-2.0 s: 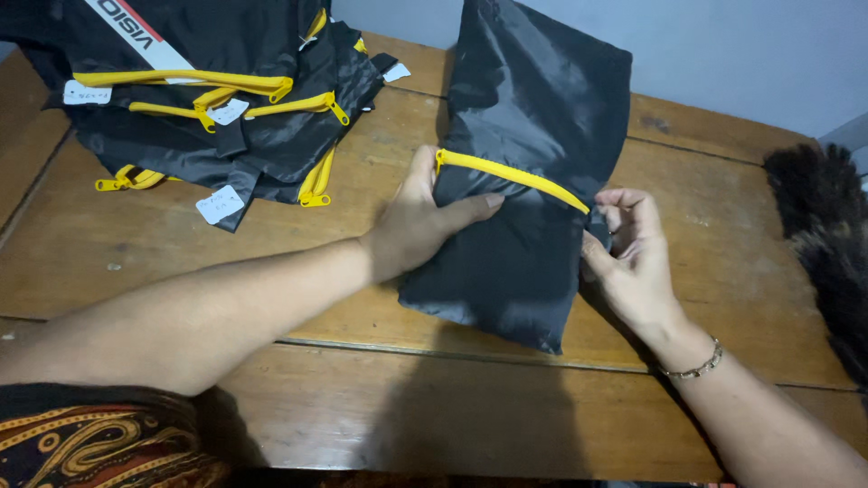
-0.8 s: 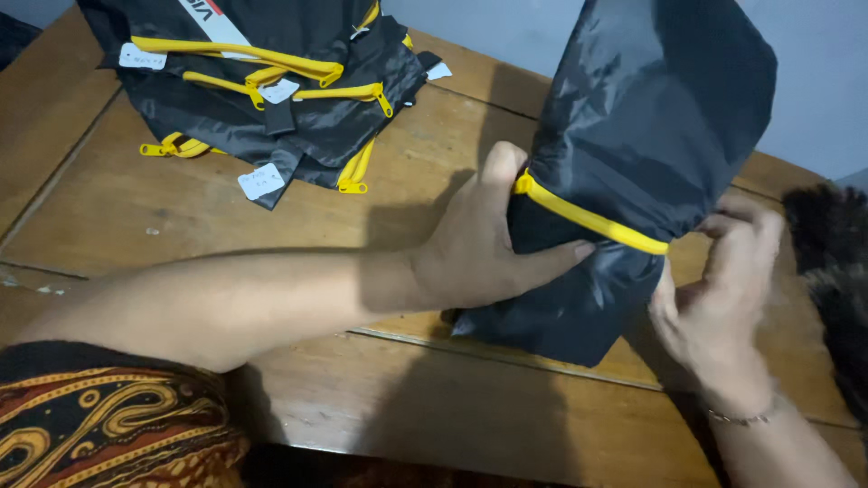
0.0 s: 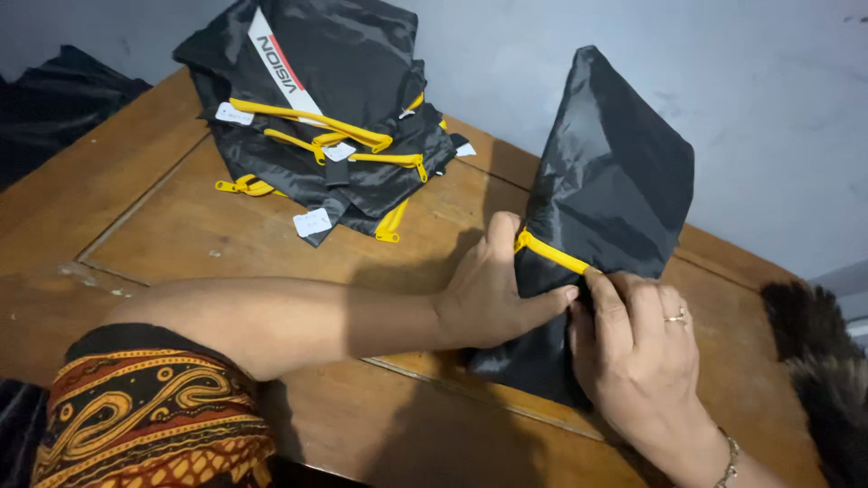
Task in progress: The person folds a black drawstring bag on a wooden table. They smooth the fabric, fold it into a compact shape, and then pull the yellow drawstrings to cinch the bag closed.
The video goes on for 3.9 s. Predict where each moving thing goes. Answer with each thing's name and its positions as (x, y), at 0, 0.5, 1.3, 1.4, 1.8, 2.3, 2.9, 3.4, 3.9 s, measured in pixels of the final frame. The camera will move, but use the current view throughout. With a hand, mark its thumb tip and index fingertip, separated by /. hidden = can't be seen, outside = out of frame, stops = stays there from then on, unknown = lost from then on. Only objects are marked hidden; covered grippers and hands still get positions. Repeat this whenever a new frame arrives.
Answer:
black nylon bag with yellow zipper: (597, 230) (582, 239) (603, 240) (612, 229) (600, 225) (601, 226) (504, 261) (649, 199) (622, 209)
left hand: (571, 303)/(522, 245) (555, 301)/(522, 257) (567, 318)/(549, 260) (571, 317)/(555, 260) (576, 302)/(555, 241) (638, 335)/(631, 287) (627, 358)/(643, 274) (615, 231)/(574, 157) (582, 261)/(554, 172)
right hand: (581, 301)/(594, 278) (553, 325)/(595, 281) (582, 333)/(611, 297) (586, 332)/(615, 296) (595, 327)/(624, 278) (614, 363)/(638, 282) (589, 328)/(599, 321) (705, 287)/(682, 207) (641, 276)/(630, 224)

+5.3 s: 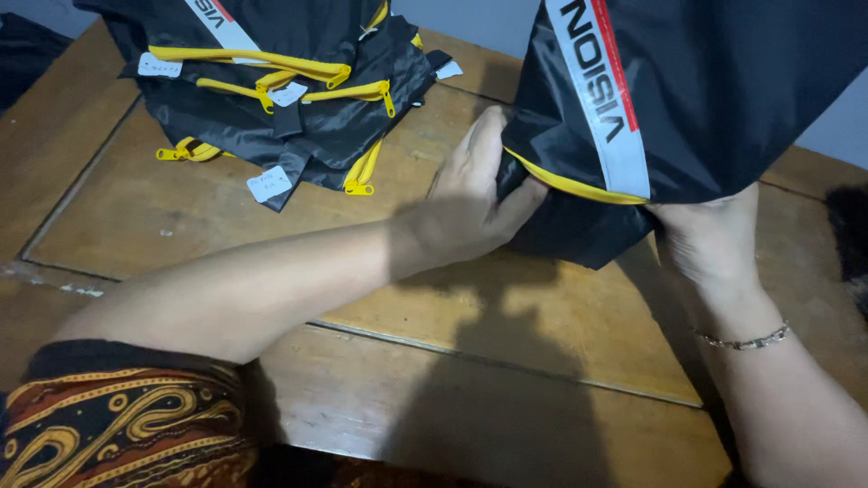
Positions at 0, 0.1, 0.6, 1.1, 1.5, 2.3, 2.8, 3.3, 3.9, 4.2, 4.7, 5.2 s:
black nylon bag with yellow zipper: (651, 115) (654, 118) (670, 114) (647, 128) (652, 121) (678, 109) (699, 103) (694, 120) (708, 127) (746, 129) (628, 121) (643, 101)
left hand: (543, 182)/(526, 141) (545, 185)/(524, 142) (618, 249)/(595, 92) (579, 225)/(534, 165) (577, 260)/(544, 150) (578, 190)/(528, 152) (579, 155)/(556, 148) (533, 197)/(548, 178) (559, 197)/(557, 197) (599, 222)/(596, 199) (590, 222)/(544, 123) (564, 196)/(535, 98)
right hand: (626, 196)/(671, 110) (626, 194)/(676, 110) (669, 203)/(658, 134) (641, 218)/(623, 158) (676, 173)/(665, 121) (646, 224)/(675, 132) (692, 193)/(720, 133) (704, 203)/(738, 168) (734, 183)/(774, 168) (780, 167)/(810, 144) (669, 175)/(640, 177) (738, 176)/(655, 135)

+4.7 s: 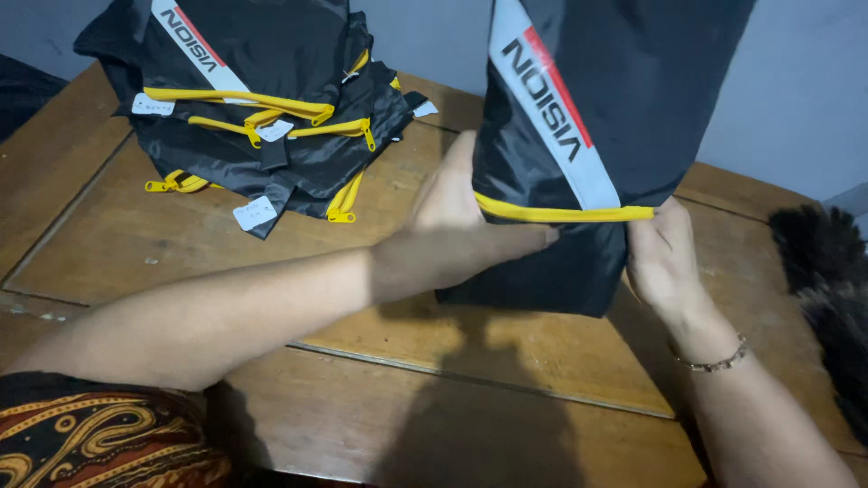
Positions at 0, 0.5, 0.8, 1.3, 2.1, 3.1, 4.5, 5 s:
black nylon bag with yellow zipper: (583, 152) (593, 135) (597, 139) (599, 153) (587, 157) (518, 201) (530, 199) (491, 195)
left hand: (552, 239)/(509, 154) (529, 218)/(500, 132) (520, 235)/(489, 157) (532, 263)/(522, 156) (524, 242)/(501, 161) (506, 221)/(470, 184) (521, 245)/(521, 194) (552, 273)/(536, 226)
right hand: (624, 199)/(600, 202) (677, 197)/(609, 164) (603, 230)/(593, 196) (589, 262)/(602, 194) (601, 213)/(586, 202) (534, 272)/(572, 225) (596, 238)/(583, 240) (536, 244)/(548, 257)

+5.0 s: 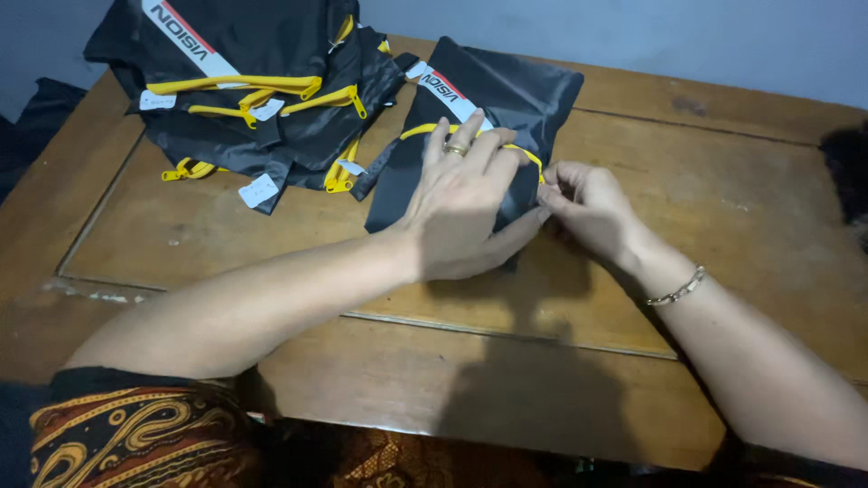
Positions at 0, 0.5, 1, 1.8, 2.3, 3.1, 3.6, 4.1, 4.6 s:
black nylon bag with yellow zipper: (481, 149) (483, 145) (490, 141) (500, 143) (531, 149) (527, 157) (533, 162) (537, 160) (527, 167)
left hand: (543, 219)/(525, 173) (533, 224)/(528, 186) (514, 216)/(509, 189) (479, 136)/(454, 125) (494, 199)/(501, 195) (502, 191)/(486, 195) (509, 209)/(500, 200) (518, 233)/(501, 256) (513, 228)/(484, 245)
right hand: (538, 196)/(551, 209) (545, 212)/(556, 225) (550, 241)/(549, 243) (546, 238)/(552, 165) (518, 247)/(543, 155) (530, 235)/(542, 179) (544, 206)/(560, 183) (553, 195)/(573, 191) (601, 307)/(561, 194)

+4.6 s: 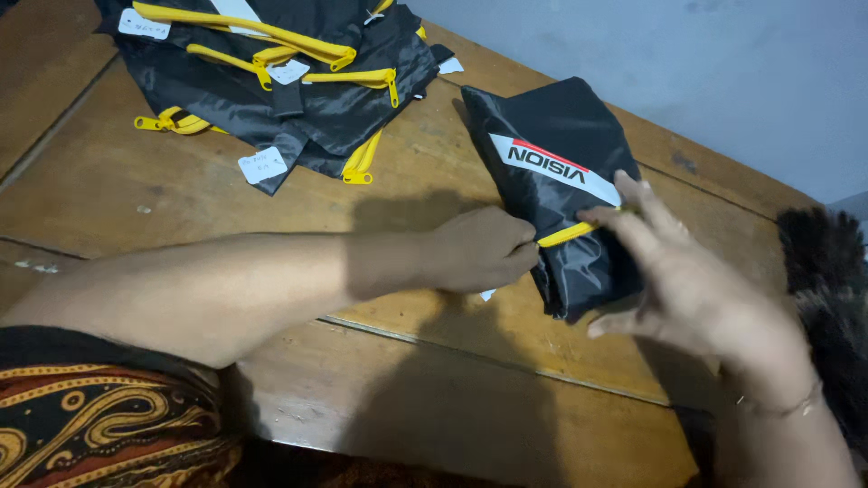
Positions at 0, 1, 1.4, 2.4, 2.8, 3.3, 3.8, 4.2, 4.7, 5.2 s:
black nylon bag with yellow zipper: (563, 197) (642, 181) (599, 145) (687, 118) (658, 122) (628, 127) (621, 130) (602, 126) (558, 138) (559, 132)
left hand: (536, 256)/(502, 267) (565, 213)/(519, 242) (558, 201)/(523, 142) (577, 214)/(566, 92) (573, 226)/(537, 119) (538, 237)/(507, 147) (529, 237)/(512, 142) (572, 185)/(509, 142) (537, 239)/(544, 153) (526, 220)/(521, 175)
right hand: (604, 346)/(584, 228) (758, 204)/(742, 168) (656, 236)/(643, 169) (624, 238)/(643, 203) (586, 243)/(605, 187) (566, 228)/(578, 219) (563, 240)/(573, 227) (625, 186)/(600, 228) (557, 253)/(597, 167) (557, 233)/(596, 202)

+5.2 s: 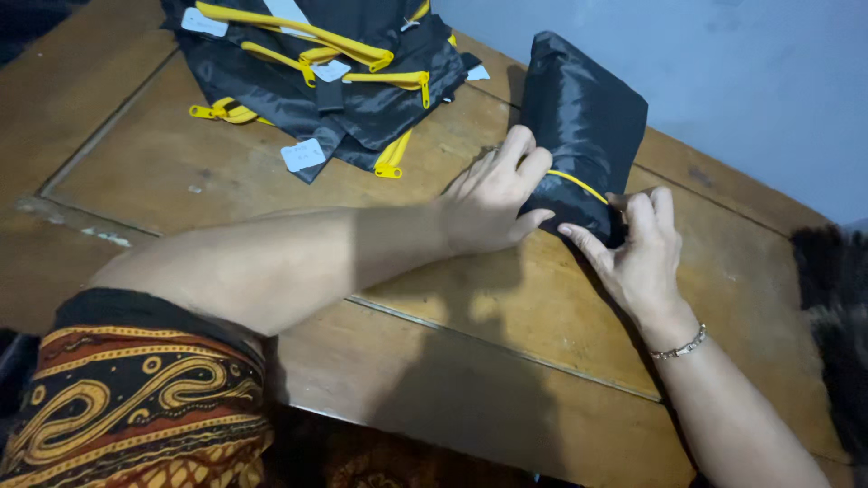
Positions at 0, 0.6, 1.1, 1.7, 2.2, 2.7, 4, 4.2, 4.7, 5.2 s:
black nylon bag with yellow zipper: (580, 138) (575, 133) (577, 132) (576, 133) (581, 142) (568, 149) (574, 159) (573, 159) (576, 154) (561, 148)
left hand: (544, 220)/(543, 176) (538, 213)/(538, 176) (541, 213)/(539, 192) (539, 205)/(533, 156) (548, 196)/(537, 175) (557, 199)/(542, 189) (532, 257)/(522, 262) (528, 263)/(506, 265) (511, 212)/(500, 215) (537, 234)/(593, 179)
right hand: (573, 235)/(613, 207) (577, 237)/(621, 193) (588, 238)/(617, 212) (597, 222)/(629, 186) (607, 217)/(646, 204) (609, 215)/(648, 215) (580, 230)/(591, 195) (575, 231)/(586, 198) (566, 259)/(605, 172) (555, 247)/(578, 188)

